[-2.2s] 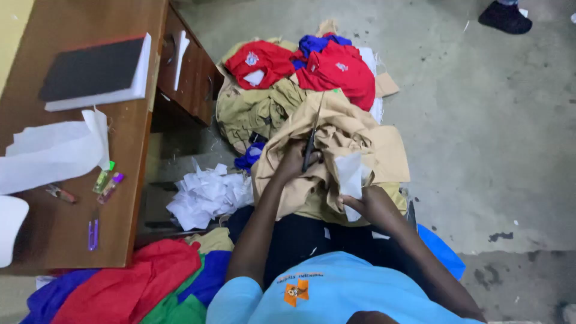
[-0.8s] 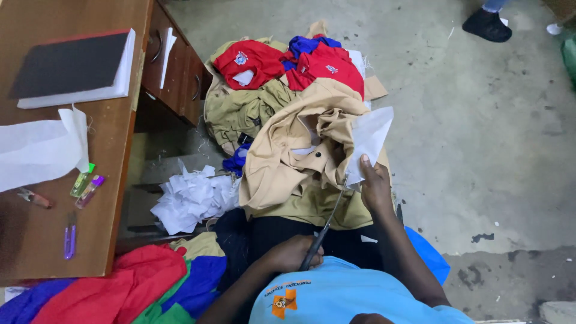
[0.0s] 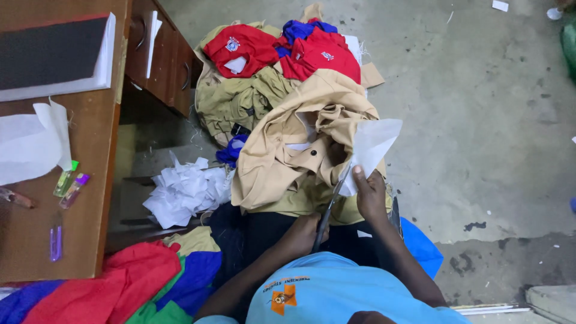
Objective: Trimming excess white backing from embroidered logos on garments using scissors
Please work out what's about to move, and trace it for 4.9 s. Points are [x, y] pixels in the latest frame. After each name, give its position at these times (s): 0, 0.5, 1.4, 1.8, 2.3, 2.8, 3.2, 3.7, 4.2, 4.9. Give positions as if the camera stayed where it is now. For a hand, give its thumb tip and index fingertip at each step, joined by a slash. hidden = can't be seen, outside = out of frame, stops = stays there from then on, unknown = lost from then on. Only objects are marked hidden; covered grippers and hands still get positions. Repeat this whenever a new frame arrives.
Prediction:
black-handled scissors: [328, 212] [326, 207] [324, 199] [327, 199] [312, 189] [309, 193] [335, 191] [343, 186] [333, 141] [317, 176]
beige shirt with green logos: [306, 140] [307, 141] [306, 142] [305, 144] [309, 144] [330, 137] [333, 142] [330, 140] [315, 135] [307, 140]
small white backing scraps: [370, 148] [356, 160] [363, 166] [358, 178] [351, 185] [385, 177] [386, 182] [372, 185] [348, 173] [342, 197]
left hand: [331, 232]/[326, 233] [329, 230]/[326, 232] [315, 228]/[312, 221] [328, 229]/[322, 233] [292, 205]/[289, 200] [281, 209]/[278, 202] [311, 205]/[310, 200] [318, 204]/[317, 201] [336, 173]/[330, 168] [339, 194]/[329, 188]
right hand: [357, 163]/[348, 180] [340, 179]/[337, 195] [355, 176]/[351, 174] [345, 188]/[340, 186] [364, 167]/[350, 161] [380, 174]/[378, 180] [378, 180]/[381, 186] [364, 189]/[363, 185] [347, 173]/[352, 171] [378, 174]/[378, 168]

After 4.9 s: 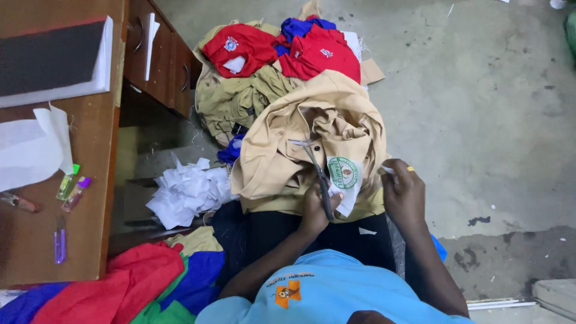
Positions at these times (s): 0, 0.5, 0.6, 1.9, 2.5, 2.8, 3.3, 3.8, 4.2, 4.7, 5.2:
black-handled scissors: [320, 176] [290, 168] [286, 160] [313, 169] [316, 171] [313, 164] [307, 164] [294, 177] [298, 187] [299, 187] [295, 202]
beige shirt with green logos: [309, 140] [312, 145] [308, 146] [309, 148] [312, 147] [310, 149] [307, 147] [305, 150] [305, 148] [307, 148] [315, 152]
small white backing scraps: [346, 196] [328, 204] [319, 209] [347, 214] [353, 210] [372, 234] [371, 214] [361, 202] [343, 223] [341, 227] [399, 220]
left hand: [343, 194]/[332, 188] [319, 191]/[310, 180] [314, 188]/[305, 179] [333, 196]/[318, 184] [332, 198]/[320, 192] [311, 187]/[304, 182] [322, 196]/[312, 188] [316, 202]/[307, 197] [328, 205]/[319, 194] [335, 205]/[326, 198] [304, 230]/[301, 216]
right hand: [382, 173]/[381, 167] [343, 182]/[341, 176] [339, 190]/[336, 186] [343, 207]/[348, 197] [353, 202]/[355, 208] [364, 210]/[362, 212] [363, 196]/[360, 182] [356, 199]/[356, 189] [324, 189]/[333, 205] [321, 194]/[325, 203] [369, 208]/[377, 210]

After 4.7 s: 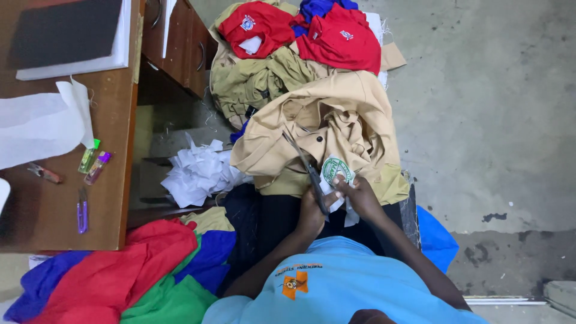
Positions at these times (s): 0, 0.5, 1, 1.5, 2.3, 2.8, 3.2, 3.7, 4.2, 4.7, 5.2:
black-handled scissors: [310, 169] [305, 185] [320, 159] [283, 159] [177, 151] [270, 171] [378, 148] [394, 155] [370, 119] [356, 146] [351, 159]
small white backing scraps: [350, 212] [410, 207] [334, 191] [295, 175] [186, 179] hidden hidden hidden hidden hidden hidden
left hand: [346, 190]/[337, 182] [312, 213]/[310, 199] [339, 196]/[334, 180] [306, 189]/[299, 179] [192, 158]/[169, 167] [286, 176]/[281, 169] [371, 156]/[369, 145] [372, 161]/[376, 149] [380, 152]/[374, 142] [357, 175]/[348, 169] [348, 177]/[340, 175]
right hand: [332, 177]/[335, 187] [380, 194]/[388, 196] [369, 191]/[367, 206] [327, 218]/[321, 156] [363, 167]/[372, 154] [375, 167]/[375, 161] [384, 157]/[379, 161] [367, 169]/[376, 170] [372, 171]/[385, 155] [383, 170]/[383, 171] [361, 184]/[374, 202]

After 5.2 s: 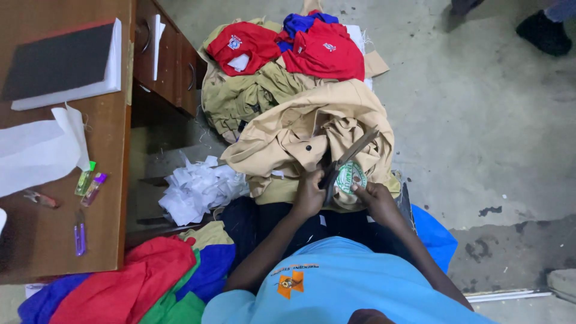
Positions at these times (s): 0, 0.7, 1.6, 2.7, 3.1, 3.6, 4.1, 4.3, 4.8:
black-handled scissors: [340, 163] [338, 159] [289, 84] [174, 62] [271, 39] [248, 94] [289, 72] [265, 45] [272, 141]
beige shirt with green logos: [313, 140] [319, 132] [322, 119] [310, 126] [315, 132] [326, 125] [353, 126] [362, 115] [353, 132]
long white backing strip: hidden hidden hidden [305, 171] [374, 158] [360, 169] [352, 172] [292, 157] [295, 156]
left hand: [339, 181]/[331, 179] [324, 175]/[326, 164] [312, 112]/[304, 104] [187, 62]/[171, 72] [286, 66]/[269, 59] [273, 102]/[267, 103] [311, 105]/[299, 96] [285, 74]/[275, 58] [296, 140]/[288, 142]
right hand: [352, 186]/[366, 203] [376, 195]/[378, 201] [424, 153]/[431, 150] [399, 197]/[370, 199] [411, 109]/[407, 114] [422, 143]/[413, 143] [409, 162]/[402, 159] [352, 189]/[346, 185] [359, 186]/[364, 189]

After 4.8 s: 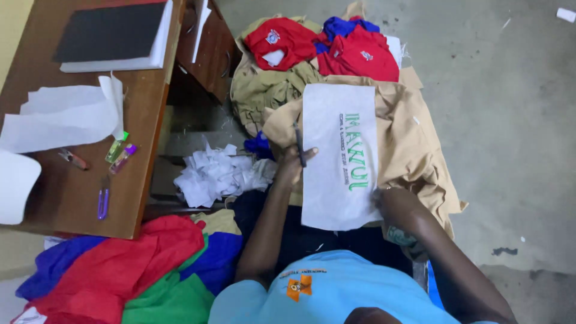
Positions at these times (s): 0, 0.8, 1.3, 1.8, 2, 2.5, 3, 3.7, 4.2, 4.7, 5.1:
black-handled scissors: [300, 144] [292, 131] [308, 134] [310, 126] [295, 115] [128, 59] outside [341, 88] [259, 64] [285, 142] [293, 162]
beige shirt with green logos: [383, 148] [366, 147] [366, 148] [365, 150] [366, 155] [361, 154] [355, 148] [373, 167] [364, 131] [396, 129] [337, 146]
long white backing strip: [320, 162] [311, 172] [312, 185] [311, 191] [315, 176] [196, 105] [40, 105] stops
left hand: [324, 147]/[315, 147] [311, 160]/[302, 153] [319, 163]/[312, 156] [323, 153]/[314, 146] [313, 150]/[303, 142] [172, 80]/[156, 78] outside [328, 112]/[328, 102] [286, 92]/[272, 89] [320, 179]/[305, 169] [316, 188]/[304, 182]
right hand: [379, 203]/[383, 207] [336, 169]/[330, 163] [328, 184]/[325, 171] [329, 186]/[330, 181] [331, 187]/[333, 183] [332, 186]/[327, 176] [331, 188]/[323, 175] [334, 236]/[334, 193] [391, 179]/[395, 166] [526, 156]/[529, 154] [367, 138]/[370, 139]

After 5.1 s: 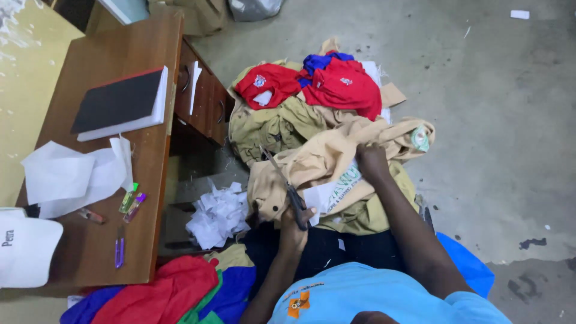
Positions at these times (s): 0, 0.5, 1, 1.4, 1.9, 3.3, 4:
black-handled scissors: [290, 187] [330, 170] [328, 173] [320, 219] [327, 222] [379, 150] [292, 126]
beige shirt with green logos: [328, 167] [333, 163] [339, 159] [337, 157] [338, 154] [340, 160] [347, 160]
left hand: [315, 206]/[303, 203] [326, 192]/[321, 189] [341, 197]/[332, 183] [318, 241]/[309, 245] [325, 248]/[321, 247] [378, 176]/[358, 154] [305, 147]/[295, 140]
right hand: [357, 155]/[360, 155] [321, 220]/[327, 199] [329, 192]/[328, 196] [364, 183]/[355, 191] [373, 185]/[364, 192] [339, 203]/[334, 196] [335, 203]/[335, 199]

